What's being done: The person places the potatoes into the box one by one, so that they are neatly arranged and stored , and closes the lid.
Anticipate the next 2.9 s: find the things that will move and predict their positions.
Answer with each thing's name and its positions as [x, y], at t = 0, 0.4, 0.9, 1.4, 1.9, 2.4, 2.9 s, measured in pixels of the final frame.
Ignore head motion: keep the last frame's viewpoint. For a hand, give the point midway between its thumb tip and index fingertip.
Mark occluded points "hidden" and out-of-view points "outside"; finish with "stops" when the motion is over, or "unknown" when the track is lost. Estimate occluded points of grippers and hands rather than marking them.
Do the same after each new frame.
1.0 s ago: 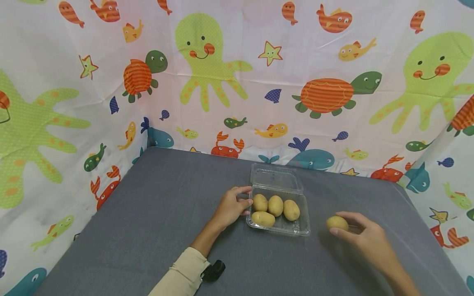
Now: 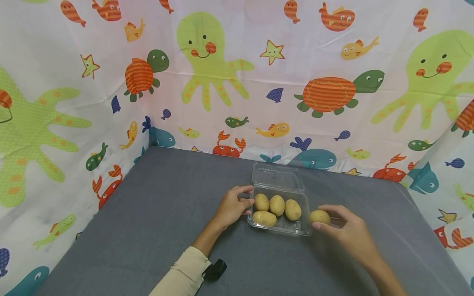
yellow potato: [320, 218] [311, 217] [302, 217] [297, 218] [294, 220] [292, 220] [286, 223]
right hand: [315, 215] [308, 214] [299, 214] [294, 215] [290, 216] [288, 216] [287, 218]

